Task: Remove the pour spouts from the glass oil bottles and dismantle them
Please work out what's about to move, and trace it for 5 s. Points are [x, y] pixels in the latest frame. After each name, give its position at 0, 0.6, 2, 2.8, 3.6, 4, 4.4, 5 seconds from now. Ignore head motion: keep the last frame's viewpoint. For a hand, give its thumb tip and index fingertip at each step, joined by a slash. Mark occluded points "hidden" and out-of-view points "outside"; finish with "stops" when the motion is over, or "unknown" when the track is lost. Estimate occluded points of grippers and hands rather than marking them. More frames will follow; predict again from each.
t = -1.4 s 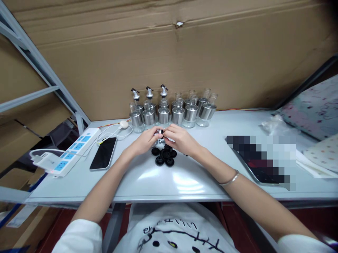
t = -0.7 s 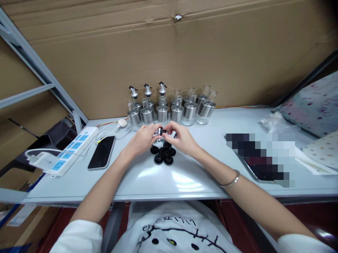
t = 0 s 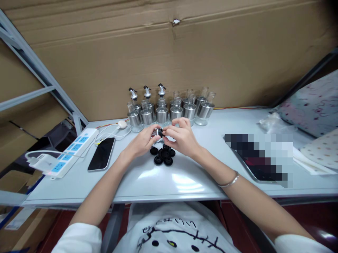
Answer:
silver pour spout body: [157, 132] [148, 129] [155, 137] hidden hidden hidden hidden hidden
black rubber stopper: [162, 132] [170, 127] [161, 145] [164, 146] hidden hidden hidden hidden
glass oil bottle with steel sleeve: [162, 104] [162, 104] [162, 104] [162, 104] [162, 104] [162, 104] [162, 104] [173, 112]
silver pour spout body: [161, 91] [161, 91] [161, 91] [161, 91] [161, 91] [161, 91] [161, 91] [174, 96]
black spout lever: [162, 86] [162, 86] [162, 86] [162, 86] [162, 86] [162, 86] [162, 86] [176, 91]
left hand: [159, 136]/[161, 130] [151, 132]/[151, 126] [154, 139]/[157, 133] [159, 143]/[160, 144] [171, 167]/[173, 140] [174, 170]/[179, 144] [173, 157]/[176, 142] [162, 147]/[169, 141]
right hand: [165, 135]/[164, 137] [172, 128]/[169, 127] [160, 141]/[159, 145] [170, 150]/[169, 148] [172, 157]/[170, 144] [171, 106]/[173, 105] [157, 95]/[167, 95] unknown

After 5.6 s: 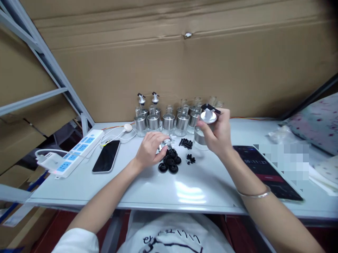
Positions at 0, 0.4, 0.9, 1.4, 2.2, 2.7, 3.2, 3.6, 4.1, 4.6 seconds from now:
glass oil bottle with steel sleeve: [202, 134] [207, 140] [206, 147] [209, 150] [213, 147] [180, 120] [168, 114] [166, 114] [167, 113] [169, 110]
silver pour spout body: [209, 115] [178, 137] [177, 146] [175, 145] [173, 140] [157, 130] [155, 130] [152, 135] [157, 136] [161, 139]
black spout lever: [212, 108] [174, 136] [173, 145] [171, 144] [169, 141] [154, 130] [151, 131] [150, 136] [155, 137] [161, 138]
left hand: [165, 146]/[169, 137] [170, 144]/[167, 125] [173, 145]/[167, 144] [171, 145]/[166, 145] [169, 143]/[164, 143] [156, 132]/[152, 135] [154, 132]/[150, 135] [155, 135]/[150, 140] [159, 137]/[155, 138] [162, 139]/[162, 138]
right hand: [197, 120]/[204, 106] [173, 140]/[176, 131] [173, 150]/[174, 141] [173, 151]/[173, 141] [178, 145]/[178, 132] [189, 90]/[185, 96] [165, 94]/[167, 99] [162, 101]/[164, 105] [164, 104]/[160, 103] [168, 136]/[164, 137]

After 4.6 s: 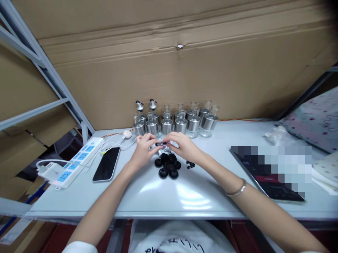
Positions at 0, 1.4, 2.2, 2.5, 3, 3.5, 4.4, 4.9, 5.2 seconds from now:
silver pour spout body: [160, 145] [165, 149] [150, 138] [150, 138] [152, 140] [154, 140] stops
black spout lever: [160, 144] [170, 146] [183, 141] [187, 143] [190, 145] [190, 146] [194, 145] [195, 151] [194, 151]
left hand: [161, 145]/[161, 144] [173, 156]/[167, 158] [156, 138]/[152, 141] [156, 138]/[152, 141] [156, 136]/[153, 144] [158, 138]/[156, 144] stops
right hand: [166, 142]/[162, 143] [167, 151]/[169, 146] [184, 136]/[186, 141] [188, 141]/[190, 146] [190, 143]/[189, 144] [191, 149]/[188, 148] [195, 147]/[194, 149] [198, 153]/[201, 155] [196, 151]/[199, 155]

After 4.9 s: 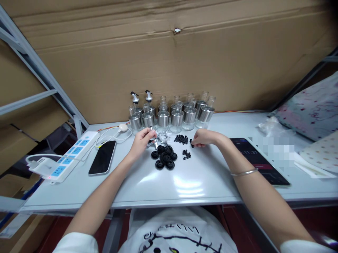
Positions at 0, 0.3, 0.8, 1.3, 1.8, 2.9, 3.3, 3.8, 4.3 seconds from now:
silver pour spout body: [153, 132] [153, 132] [153, 135] [156, 141] [158, 143] stops
small black spout cap: hidden hidden hidden hidden [164, 142] [167, 143] [167, 142] [175, 140] [183, 146]
left hand: [156, 130]/[154, 137] [156, 131]/[154, 137] [158, 132]/[156, 132] [163, 139]/[162, 141] [164, 145]/[165, 143] [165, 145]/[168, 145] [165, 145]/[167, 145] [164, 144]/[164, 143] [164, 144]/[163, 145]
right hand: [195, 144]/[197, 147] [192, 143]/[196, 146] [187, 139]/[191, 146] [170, 137]/[174, 140] [166, 145]/[165, 143] [169, 146]/[166, 147] [167, 146]/[166, 145] [174, 142]/[175, 139] [182, 147]/[186, 148]

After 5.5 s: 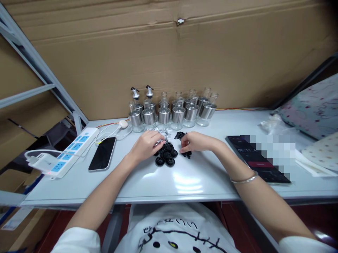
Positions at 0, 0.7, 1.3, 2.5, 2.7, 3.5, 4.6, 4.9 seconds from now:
left hand: [164, 141]/[163, 142] [164, 141]/[163, 142] [164, 141]/[163, 142] [165, 142]/[163, 142] [164, 142]/[163, 142] [164, 142]/[163, 142] [164, 141]/[163, 140] [161, 143]/[165, 135]
right hand: [182, 152]/[185, 151] [185, 150]/[183, 152] [185, 148]/[182, 151] [192, 163]/[184, 153] [193, 159]/[184, 153] [183, 150]/[187, 150] [185, 144]/[187, 147] [172, 136]/[173, 138]

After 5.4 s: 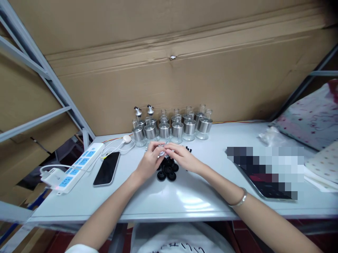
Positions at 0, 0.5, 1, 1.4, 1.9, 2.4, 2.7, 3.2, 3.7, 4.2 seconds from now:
left hand: [164, 154]/[167, 151] [166, 156]/[172, 146] [166, 155]/[169, 142] [169, 158]/[169, 148] [169, 157]/[169, 147] [169, 157]/[167, 148] [168, 157]/[166, 147] [170, 158]/[168, 150] [171, 163]/[165, 153] [169, 159]/[169, 148]
right hand: [165, 150]/[162, 155] [167, 149]/[165, 149] [168, 151]/[166, 148] [165, 154]/[169, 151] [167, 152]/[167, 149] [167, 151]/[167, 149] [168, 153]/[167, 148] [167, 154]/[169, 152] [170, 157]/[170, 155] [170, 156]/[169, 150]

